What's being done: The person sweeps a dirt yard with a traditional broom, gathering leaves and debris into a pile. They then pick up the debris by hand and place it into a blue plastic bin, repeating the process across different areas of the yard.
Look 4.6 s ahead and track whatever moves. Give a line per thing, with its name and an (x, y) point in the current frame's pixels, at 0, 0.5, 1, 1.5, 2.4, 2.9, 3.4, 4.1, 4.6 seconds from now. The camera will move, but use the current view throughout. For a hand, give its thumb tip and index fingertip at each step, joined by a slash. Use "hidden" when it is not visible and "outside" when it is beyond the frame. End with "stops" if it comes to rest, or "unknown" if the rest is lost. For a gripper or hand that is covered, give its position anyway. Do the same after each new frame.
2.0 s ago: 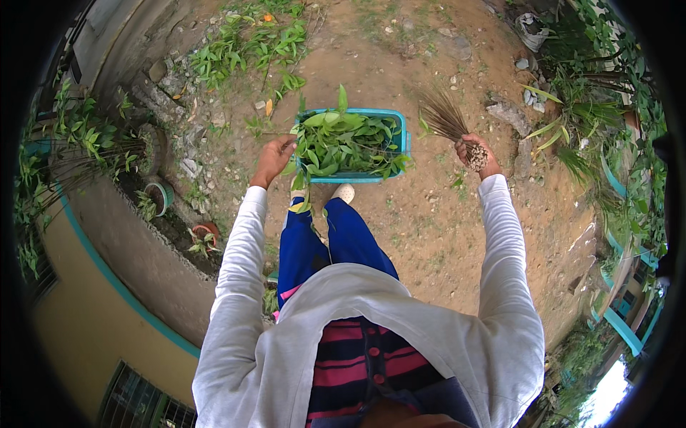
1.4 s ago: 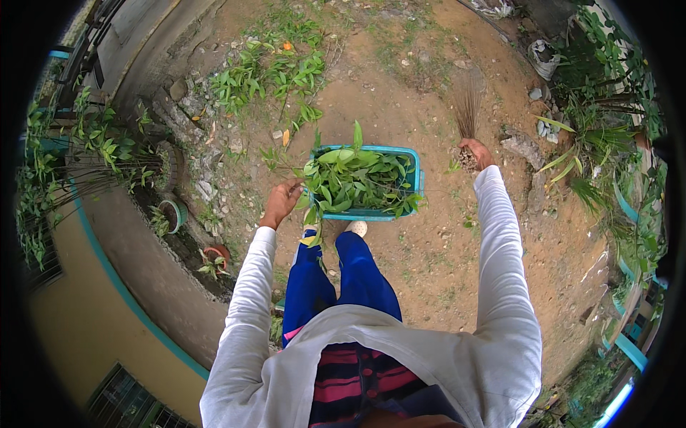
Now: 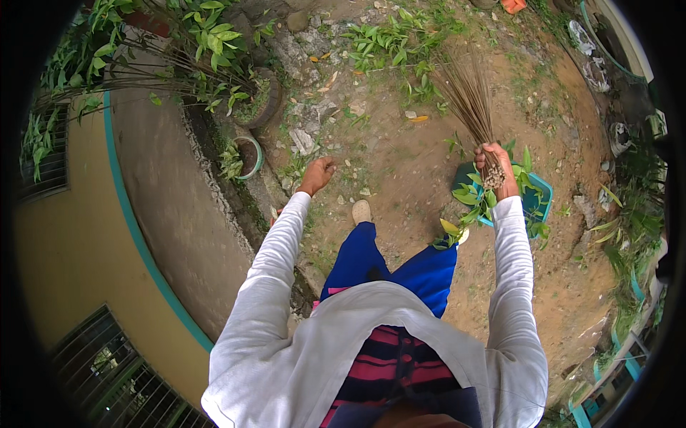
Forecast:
brown stick broom: (477, 120) (365, 167) (375, 119) (368, 88) (416, 63) (413, 99) (443, 34) (505, 49) (456, 91)
left hand: (333, 168)/(335, 160) (276, 136)/(277, 129) (272, 154)/(273, 148) (269, 140)/(271, 136) (297, 67)/(302, 65) (317, 61)/(322, 61) (436, 9)/(451, 39) (430, 12)/(426, 21) (387, 26)/(369, 33)
right hand: (486, 145)/(483, 146) (401, 186)/(398, 184) (399, 161)/(399, 152) (380, 113)/(380, 115) (428, 91)/(427, 92) (418, 135)/(429, 130) (458, 122)/(481, 74) (490, 77)/(511, 72) (448, 99)/(460, 100)

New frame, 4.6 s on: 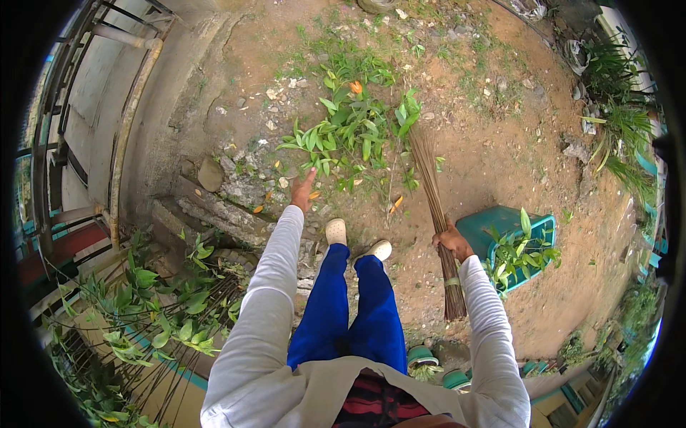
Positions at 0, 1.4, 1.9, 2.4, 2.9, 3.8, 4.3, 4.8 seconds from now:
brown stick broom: (436, 214) (447, 223) (484, 188) (511, 277) (486, 379) (484, 352) (502, 320) (503, 295)
bunch of leafy green branches: (354, 123) (339, 107) (367, 69) (522, 84) (614, 282) (547, 256) (521, 229) (498, 214)
left hand: (314, 169)/(298, 176) (340, 136)/(328, 126) (338, 106)/(339, 86) (490, 125)/(498, 96) (603, 288)/(618, 277) (537, 270)/(539, 259) (514, 237)/(515, 232) (497, 216)/(495, 210)
right hand: (435, 242)/(444, 216) (444, 313)/(454, 288) (493, 262)/(503, 221) (486, 339)/(511, 297) (447, 414)/(478, 388) (462, 383)/(474, 364) (482, 375)/(488, 352) (493, 358)/(492, 339)

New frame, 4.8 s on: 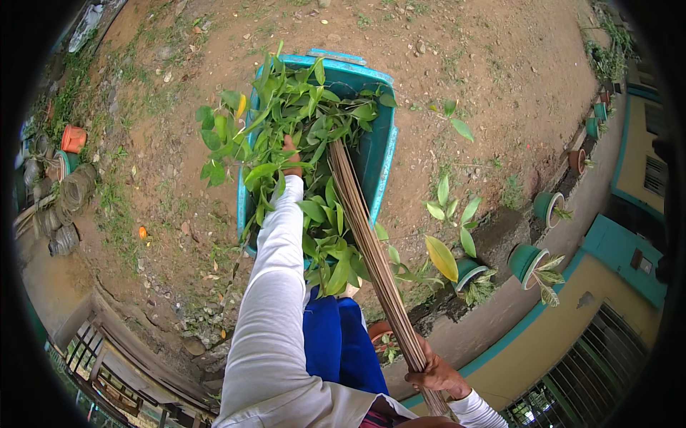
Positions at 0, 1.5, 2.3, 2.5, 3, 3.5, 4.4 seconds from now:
brown stick broom: (370, 246) hidden (135, 371) (126, 328) (161, 365) (169, 376) (159, 381)
bunch of leafy green branches: (287, 134) (271, 198) stops
handful of orange leaves and debris: (143, 231) (143, 231) (143, 231) (143, 231) (160, 335) outside outside
left hand: (288, 138)/(280, 135) (201, 397)/(180, 369) (176, 371)/(174, 364) (203, 381)/(202, 376) (224, 381)/(223, 376) (246, 388)/(244, 383) (255, 407)/(251, 401)

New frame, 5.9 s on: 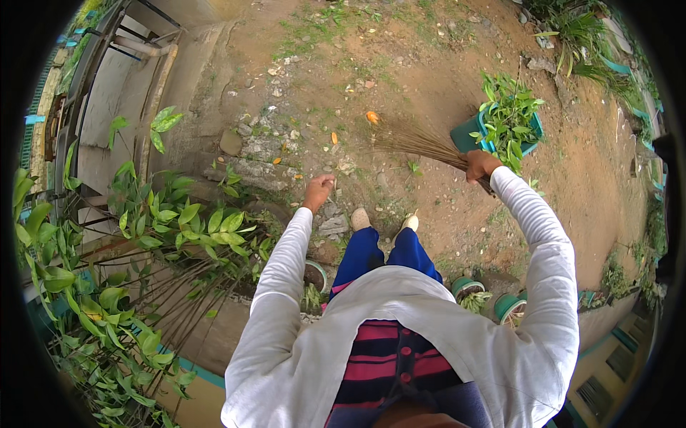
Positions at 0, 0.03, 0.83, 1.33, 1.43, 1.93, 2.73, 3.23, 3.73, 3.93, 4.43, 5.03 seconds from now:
brown stick broom: (437, 151) (443, 149) (418, 159) (419, 111) (415, 118) (436, 113) (462, 121) (432, 123) (451, 138) (450, 134) (420, 103) (422, 110)
left hand: (330, 183)/(332, 178) (333, 181)/(335, 176) (319, 192)/(320, 187) (312, 201)/(312, 196) (313, 200)/(312, 196) (342, 203)/(339, 199) (413, 92)/(415, 95) (402, 94)/(385, 96) (354, 71)/(343, 72) (356, 93)/(343, 95) (363, 133)/(350, 127) (365, 119)/(360, 115)
right hand: (474, 186)/(463, 167) (481, 187)/(469, 164) (450, 157)/(457, 155) (463, 113)/(458, 110) (454, 119)/(450, 118) (463, 116)/(463, 119) (535, 191)/(517, 165) (478, 184)/(478, 147) (475, 190)/(473, 171) (465, 172)/(465, 159) (419, 128)/(419, 122) (423, 132)/(420, 130)

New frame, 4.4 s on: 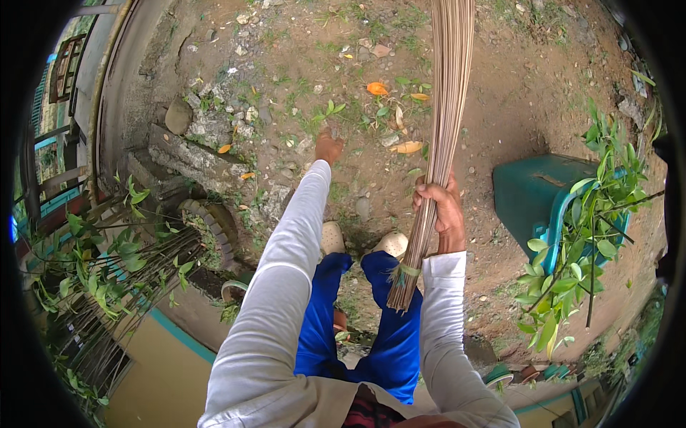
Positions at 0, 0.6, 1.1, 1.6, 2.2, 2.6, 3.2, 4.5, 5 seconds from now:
brown stick broom: (446, 128) (448, 138) (469, 152) (479, 157) (471, 151) (474, 152) (464, 158) (626, 335) (616, 317)
handful of orange leaves and debris: (378, 91) (378, 91) (378, 91) (396, 115) (398, 125) (420, 108) (364, 90) (592, 225) (564, 206)
left hand: (341, 139)/(325, 124) (358, 113)/(353, 104) (434, 141)/(427, 113) (397, 134)/(402, 118) (385, 131)/(395, 114) (417, 108)/(422, 88) (363, 85)/(365, 77) (618, 256)/(623, 239) (591, 235)/(594, 206)
right hand: (422, 187)/(429, 168) (432, 189)/(430, 177) (445, 200)/(448, 185) (452, 204)/(453, 192) (441, 198)/(450, 179) (441, 198)/(454, 176) (435, 216)/(452, 179) (547, 405)/(562, 386) (563, 370)/(570, 350)

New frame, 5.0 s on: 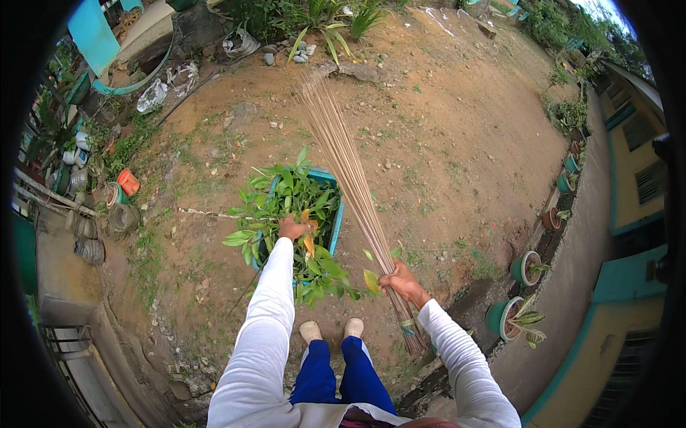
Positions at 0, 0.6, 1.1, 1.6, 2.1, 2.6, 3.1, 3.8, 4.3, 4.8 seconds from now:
brown stick broom: (362, 209) (351, 211) (377, 222) (406, 217) (433, 204) (369, 176) (352, 175) (357, 171) (415, 176) (523, 134)
blue plastic bin: (298, 219) (298, 219) (299, 229) (286, 231) (314, 232) (336, 248) (335, 255) (333, 247) (360, 244) (432, 175)
bunch of leafy green branches: (284, 205) (284, 205) (283, 219) (280, 211) (311, 211) (336, 228) (325, 236) (326, 231) (363, 224) (469, 145)
handful of orange leaves and debris: (308, 227) (311, 238) (311, 237) (295, 230) (318, 234) (354, 251) (354, 249) (336, 254) (385, 221) (449, 175)
left hand: (306, 226)/(292, 216) (311, 244)/(313, 240) (340, 243)/(331, 234) (320, 245)/(311, 236) (342, 251)/(333, 239) (361, 268)/(356, 265) (339, 288)/(329, 305) (308, 286)/(307, 286) (306, 262)/(303, 263) (382, 143)/(378, 147)
right hand: (380, 282)/(381, 264) (360, 265)/(362, 251) (384, 267)/(385, 252) (436, 264)/(430, 254) (447, 237)/(442, 227) (382, 202)/(380, 193) (368, 202)/(371, 192) (374, 196)/(371, 192) (421, 213)/(419, 209) (521, 170)/(518, 165)

